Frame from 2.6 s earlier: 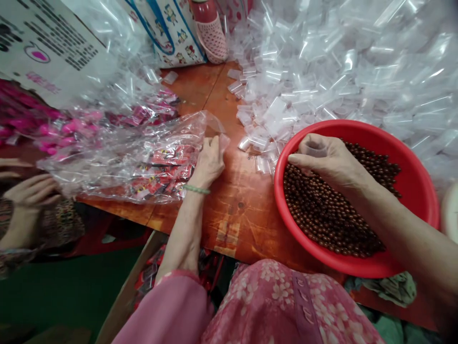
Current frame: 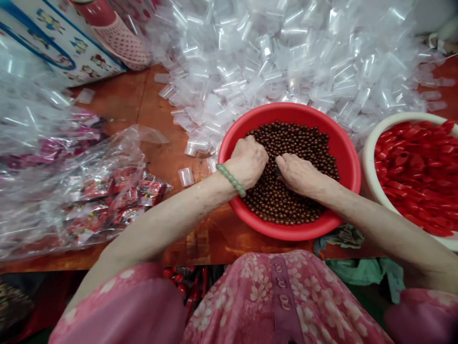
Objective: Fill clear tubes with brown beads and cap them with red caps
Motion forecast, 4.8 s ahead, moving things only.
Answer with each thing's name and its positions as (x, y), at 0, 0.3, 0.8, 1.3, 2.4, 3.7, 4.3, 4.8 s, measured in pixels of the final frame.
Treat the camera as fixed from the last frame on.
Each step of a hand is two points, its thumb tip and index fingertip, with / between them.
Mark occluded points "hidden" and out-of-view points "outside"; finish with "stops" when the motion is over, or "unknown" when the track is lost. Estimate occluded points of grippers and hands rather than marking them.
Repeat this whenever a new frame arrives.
clear plastic tube: hidden hidden (288, 164) (271, 149) (274, 148) (268, 150) (266, 153) (260, 162)
left hand: (254, 157)/(252, 164) (266, 169)/(269, 172) (289, 187)/(296, 170) (283, 171)/(286, 152) (284, 164)/(283, 145) (281, 167)/(284, 151) (284, 167)/(289, 154) (285, 179)/(287, 166)
right hand: (281, 173)/(279, 167) (289, 170)/(291, 168) (315, 166)/(309, 166) (289, 189)/(278, 188) (292, 178)/(288, 165) (302, 172)/(299, 166) (297, 171)/(289, 155) (284, 170)/(284, 167)

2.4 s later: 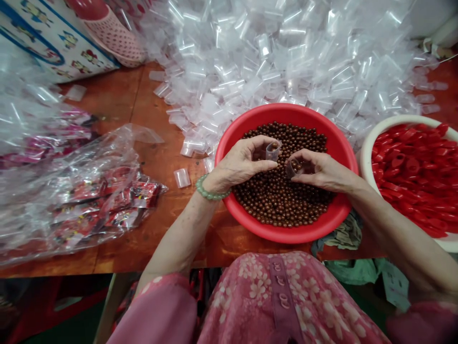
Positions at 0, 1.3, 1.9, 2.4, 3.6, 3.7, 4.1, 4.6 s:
clear plastic tube: (272, 152) (271, 156) (273, 160) (268, 165) (271, 191) (268, 190) (271, 189) (263, 187)
red cap: hidden hidden hidden hidden hidden hidden (373, 180) (284, 184)
left hand: (282, 167)/(281, 148) (279, 170)/(282, 153) (282, 170)/(287, 157) (283, 182)/(285, 169) (286, 192)/(278, 185) (283, 191)/(275, 183) (296, 195)/(282, 185) (287, 189)/(275, 182)
right hand: (290, 181)/(286, 167) (300, 174)/(296, 168) (295, 173)/(287, 157) (282, 173)/(282, 170) (375, 175)/(371, 169) (380, 173)/(375, 168) (395, 176)/(397, 167) (292, 198)/(291, 191)

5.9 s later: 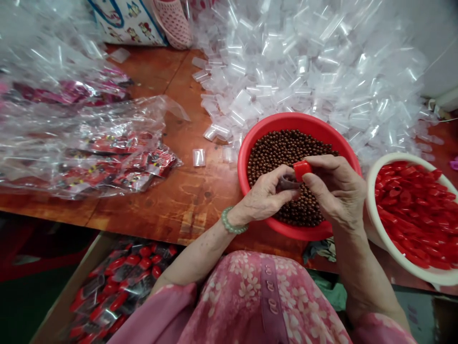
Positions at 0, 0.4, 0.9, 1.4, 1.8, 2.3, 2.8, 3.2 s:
clear plastic tube: (288, 183) (289, 185) (290, 186) (292, 188) (287, 180) (287, 181) (284, 175) (286, 183)
red cap: (302, 170) (298, 174) (295, 177) (297, 182) (293, 171) (293, 173) (291, 168) (293, 167)
left hand: (304, 194)/(301, 185) (304, 193)/(298, 189) (298, 194)/(295, 190) (298, 196)/(295, 194) (310, 189)/(296, 188) (310, 193)/(297, 188) (308, 176)/(295, 187) (293, 158)/(295, 186)
right hand: (304, 176)/(306, 161) (304, 180)/(295, 172) (298, 184)/(293, 177) (299, 188)/(294, 180) (278, 200)/(290, 159) (279, 193)/(288, 161) (278, 190)/(287, 157) (273, 190)/(291, 153)

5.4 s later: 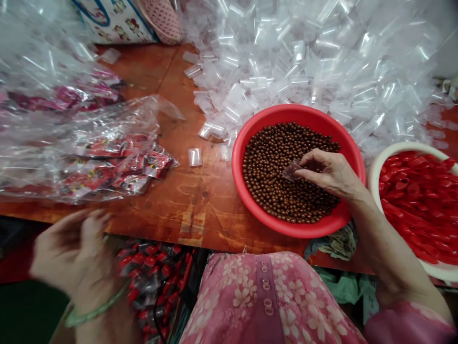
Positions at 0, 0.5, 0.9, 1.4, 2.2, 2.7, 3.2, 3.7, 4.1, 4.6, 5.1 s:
clear plastic tube: (291, 172) (292, 180) (275, 164) (276, 167) (301, 187) (299, 186) (293, 183) stops
red cap: hidden hidden hidden hidden (342, 165) (335, 168) (327, 171) (303, 173) (301, 175) (300, 177) (297, 177)
left hand: (125, 204)/(116, 205) (295, 189)/(302, 175) (292, 172)/(286, 157) (294, 172)/(287, 161) (331, 192)/(314, 186) (316, 193)/(310, 190) (313, 189)/(308, 182) (319, 197)/(314, 184) (320, 195)/(319, 185) (308, 194)/(302, 194) (310, 193)/(303, 194)
right hand: (297, 172)/(299, 170) (292, 187)/(306, 186) (354, 177)/(346, 175) (378, 171)/(375, 164) (340, 168)/(357, 158) (314, 192)/(308, 175) (317, 179)/(331, 169) (301, 179)/(308, 171) (300, 178)/(306, 175) (302, 183)/(298, 171) (290, 199)/(293, 169)

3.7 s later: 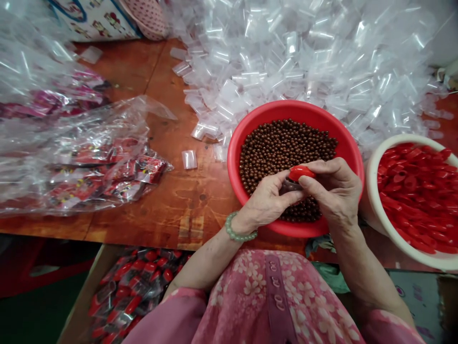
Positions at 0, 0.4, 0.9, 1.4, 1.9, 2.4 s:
left hand: (319, 197)/(313, 183) (319, 196)/(318, 184) (307, 194)/(301, 194) (309, 193)/(302, 195) (311, 186)/(300, 196) (315, 182)/(300, 194)
right hand: (299, 179)/(306, 171) (299, 178)/(304, 175) (300, 183)/(297, 171) (289, 199)/(291, 169) (276, 201)/(287, 161) (277, 198)/(289, 163)

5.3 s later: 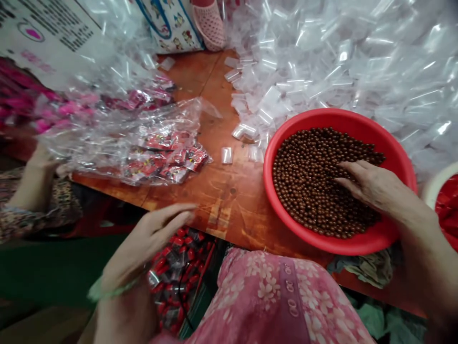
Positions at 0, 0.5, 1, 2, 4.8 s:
clear plastic tube: (227, 155) (234, 150) (308, 166) (299, 177) (309, 169)
right hand: (337, 178)/(338, 169) (305, 174)/(316, 168) (306, 179)/(304, 170) (295, 184)/(293, 182) outside

